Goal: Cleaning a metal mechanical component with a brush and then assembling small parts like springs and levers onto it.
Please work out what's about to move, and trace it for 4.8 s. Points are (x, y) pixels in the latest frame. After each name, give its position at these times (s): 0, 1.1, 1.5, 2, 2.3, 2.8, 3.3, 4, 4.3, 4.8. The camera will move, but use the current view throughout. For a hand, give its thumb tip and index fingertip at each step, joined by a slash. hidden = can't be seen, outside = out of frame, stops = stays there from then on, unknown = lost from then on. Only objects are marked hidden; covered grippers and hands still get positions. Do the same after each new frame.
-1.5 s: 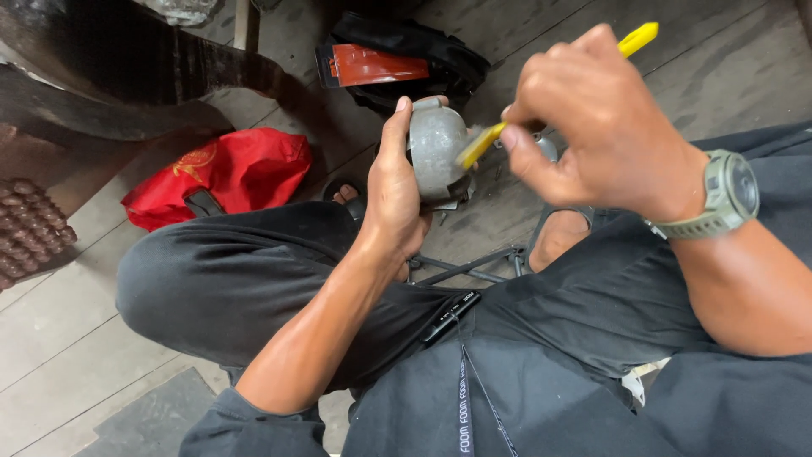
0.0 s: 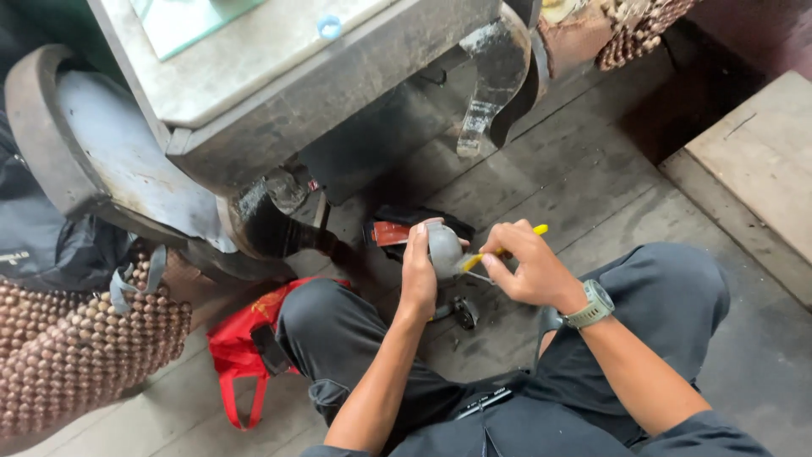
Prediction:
grey metal mechanical housing: (444, 250) (440, 227) (447, 231) (447, 231) (448, 232) stops
yellow-handled brush: (504, 249) (498, 223) (506, 220) (509, 216) (507, 218) (509, 214) (503, 222) (505, 218) (510, 212) (505, 219)
left hand: (419, 228)/(440, 220) (418, 201)/(437, 192) (426, 204)/(445, 195) (425, 203)/(445, 193) (427, 205)/(446, 195) (432, 205)/(452, 196) (437, 206)/(455, 197) (432, 209)/(451, 201) stops
right hand: (484, 258)/(489, 260) (482, 229)/(488, 233) (487, 226)/(493, 232) (488, 225)/(494, 230) (487, 226)/(493, 231) (488, 223)/(495, 228) (484, 227)/(490, 234) (485, 226)/(489, 231) (489, 219)/(494, 225) (484, 225)/(490, 231)

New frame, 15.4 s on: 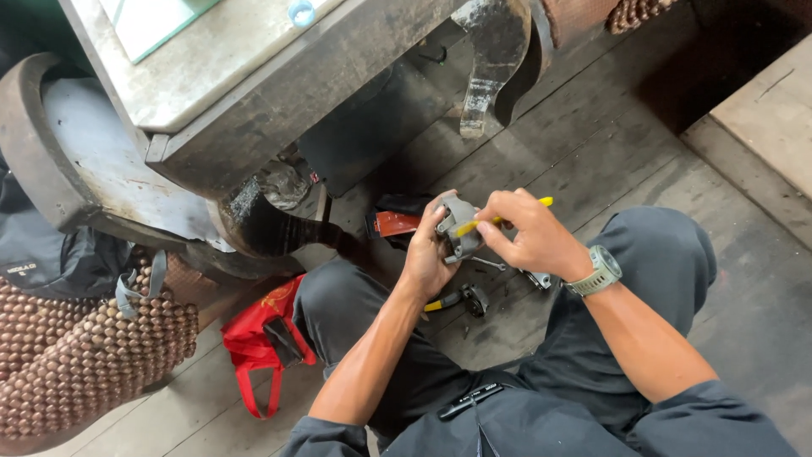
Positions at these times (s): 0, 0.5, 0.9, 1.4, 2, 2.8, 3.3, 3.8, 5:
grey metal mechanical housing: (458, 228) (451, 223) (442, 219) (444, 220) (435, 221) (433, 222) (439, 230) (449, 238) (449, 245)
yellow-handled brush: (501, 217) (507, 208) (491, 223) (488, 228) (483, 241) (481, 241) (486, 248) (494, 254) (496, 240)
left hand: (439, 208)/(452, 191) (424, 206)/(436, 187) (418, 207)/(426, 183) (420, 205)/(433, 185) (405, 204)/(426, 184) (403, 206)/(424, 188) (409, 212)/(429, 190) (419, 220)/(438, 195) (426, 223)/(445, 201)
right hand: (481, 222)/(483, 226) (486, 210)/(484, 205) (480, 220)/(476, 210) (477, 222)/(474, 218) (471, 230)/(468, 229) (467, 232)/(467, 228) (473, 235)/(472, 232) (482, 240)/(479, 235) (480, 236)/(477, 233)

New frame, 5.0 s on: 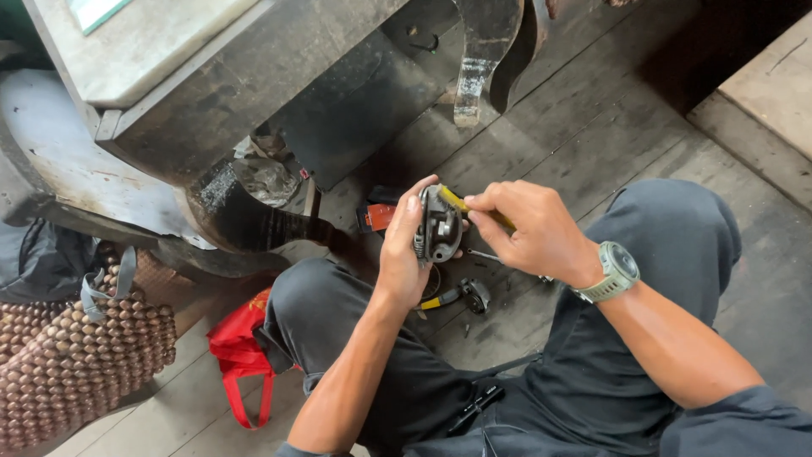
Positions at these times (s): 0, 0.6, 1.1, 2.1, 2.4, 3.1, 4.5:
grey metal mechanical housing: (439, 225) (437, 232) (426, 221) (461, 215) (459, 219) (475, 237) (446, 284)
yellow-handled brush: (491, 216) (513, 196) (464, 220) (497, 215) (494, 217) (505, 227) (501, 314)
left hand: (412, 199)/(434, 177) (410, 203)/(436, 185) (395, 209)/(415, 187) (278, 323)/(256, 341) (281, 328)/(265, 347) unknown
right hand: (472, 212)/(469, 209) (482, 200)/(477, 203) (441, 233)/(438, 196) (478, 210)/(490, 212) (478, 211)/(464, 197) (482, 214)/(500, 230) (493, 314)/(485, 306)

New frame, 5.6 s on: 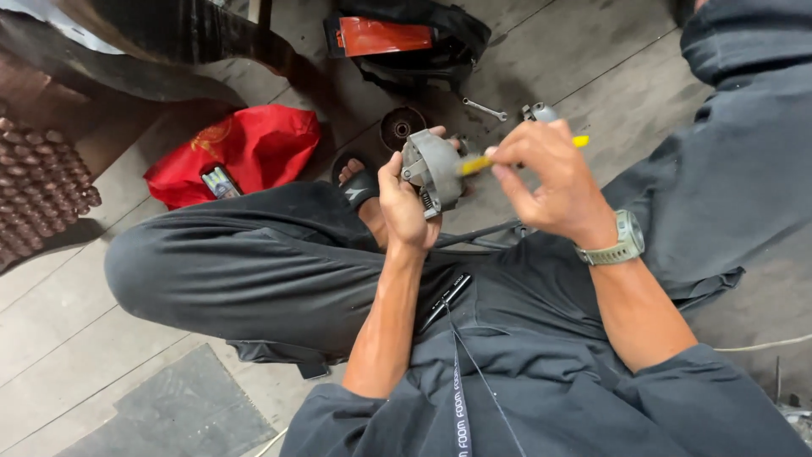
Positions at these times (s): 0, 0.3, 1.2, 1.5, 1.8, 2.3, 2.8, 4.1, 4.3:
grey metal mechanical housing: (431, 171) (432, 169) (414, 156) (429, 157) (476, 169) (423, 151) (418, 155) (390, 153) (390, 154)
yellow-handled brush: (520, 154) (525, 145) (561, 115) (558, 127) (546, 128) (516, 140) (498, 143) stops
left hand: (397, 152)/(438, 128) (400, 146)/(436, 122) (374, 145)/(409, 115) (390, 142)/(412, 120) (448, 138)/(460, 135) (389, 135)/(406, 123) (403, 129)/(401, 135) (365, 146)/(384, 137) (364, 146)/(381, 138)
right hand: (489, 167)/(491, 170) (491, 157)/(489, 160) (553, 116)/(548, 109) (532, 121)/(530, 109) (529, 121)/(525, 113) (509, 145)/(508, 136) (500, 151)/(508, 137) (499, 150)/(503, 144) (500, 149)/(503, 144)

